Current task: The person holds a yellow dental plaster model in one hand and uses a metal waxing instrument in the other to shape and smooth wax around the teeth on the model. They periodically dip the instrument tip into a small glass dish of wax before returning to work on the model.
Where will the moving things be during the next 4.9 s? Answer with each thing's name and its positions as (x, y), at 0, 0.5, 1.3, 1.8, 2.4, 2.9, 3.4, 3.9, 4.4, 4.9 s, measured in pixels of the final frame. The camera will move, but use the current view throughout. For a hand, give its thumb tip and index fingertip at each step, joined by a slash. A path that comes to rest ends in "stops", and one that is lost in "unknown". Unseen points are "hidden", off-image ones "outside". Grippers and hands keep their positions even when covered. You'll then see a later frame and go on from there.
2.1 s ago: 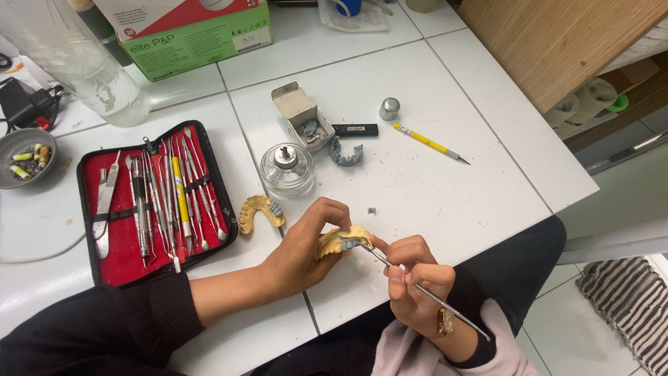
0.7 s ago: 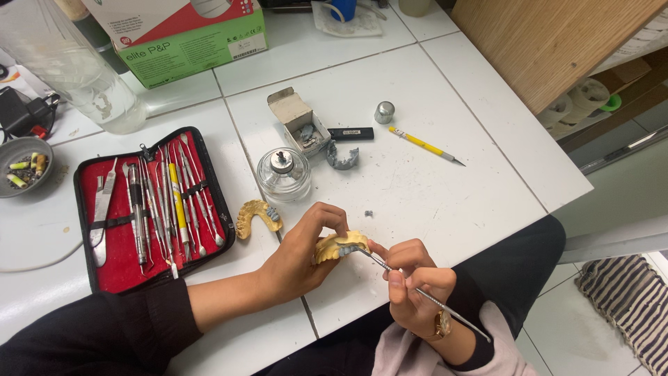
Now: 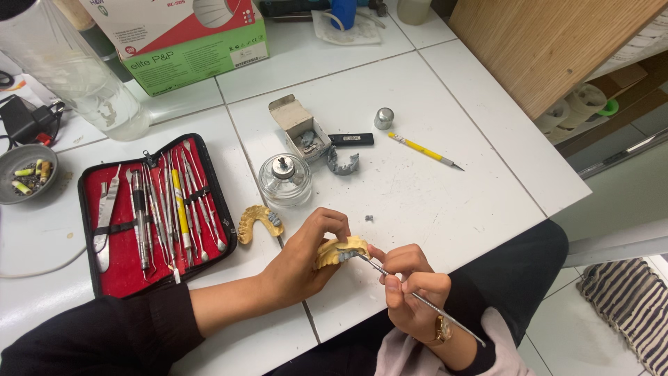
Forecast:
yellow dental plaster model with blue wax: (340, 251) (339, 250) (342, 251) (344, 249) (348, 244) (345, 237) (343, 236) stops
metal waxing instrument: (420, 298) (420, 300) (422, 300) (426, 296) (433, 289) (381, 174) (349, 168) (344, 171) stops
left hand: (345, 260)/(344, 231) (342, 260)/(343, 232) (341, 263)/(349, 231) (347, 260)/(345, 231) (345, 253)/(346, 227) (350, 250)/(347, 218) (333, 237)/(345, 216) (324, 238)/(337, 215) (334, 243)/(341, 217) (335, 247)/(351, 220)
right hand: (388, 276)/(407, 276) (390, 276)/(408, 278) (392, 277)/(412, 277) (396, 274)/(415, 274) (410, 271)/(432, 271) (373, 176)/(376, 163) (331, 165)/(346, 160) (325, 168)/(339, 161) (321, 168)/(335, 162) (320, 169)/(332, 163)

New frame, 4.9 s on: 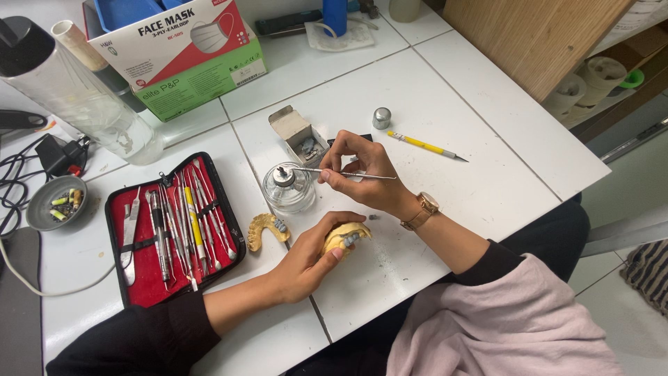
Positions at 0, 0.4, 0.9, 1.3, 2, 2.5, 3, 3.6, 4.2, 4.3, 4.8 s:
yellow dental plaster model with blue wax: (347, 236) (346, 239) (354, 252) stops
metal waxing instrument: (343, 173) (342, 172) (436, 268) (426, 291) (421, 299) stops
left hand: (343, 248)/(359, 221) (343, 252)/(361, 224) (351, 269)/(372, 228) (354, 276)/(374, 229) stops
right hand: (324, 174)/(336, 167) (322, 175)/(333, 167) (403, 248)/(422, 248) (407, 270)/(424, 274) (397, 274)/(419, 281) stops

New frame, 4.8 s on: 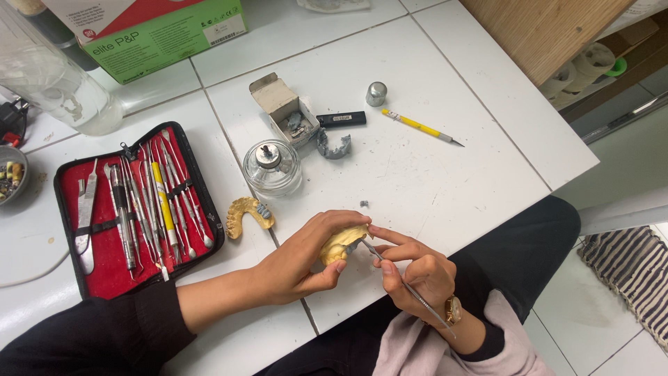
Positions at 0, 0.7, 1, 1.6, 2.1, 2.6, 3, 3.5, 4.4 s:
yellow dental plaster model with blue wax: (342, 242) (343, 243) (343, 243) (344, 242) (345, 242) (345, 242) (346, 241) (348, 236) (346, 213)
metal waxing instrument: (407, 286) (409, 287) (409, 287) (410, 287) (411, 287) (411, 287) (412, 287) (446, 258) (452, 245)
left hand: (342, 267)/(362, 216) (342, 267)/(361, 217) (341, 268)/(362, 216) (343, 268)/(361, 217) (343, 268)/(361, 217) (343, 268)/(362, 216) (344, 269)/(362, 217) (342, 259)/(361, 213) (345, 227)/(361, 192)
right hand: (384, 259)/(406, 268) (385, 259)/(407, 271) (386, 260)/(408, 272) (388, 259)/(409, 273) (387, 260)/(409, 272) (388, 259)/(408, 273) (387, 260)/(407, 271) (419, 233)/(430, 237) (466, 216)/(446, 240)

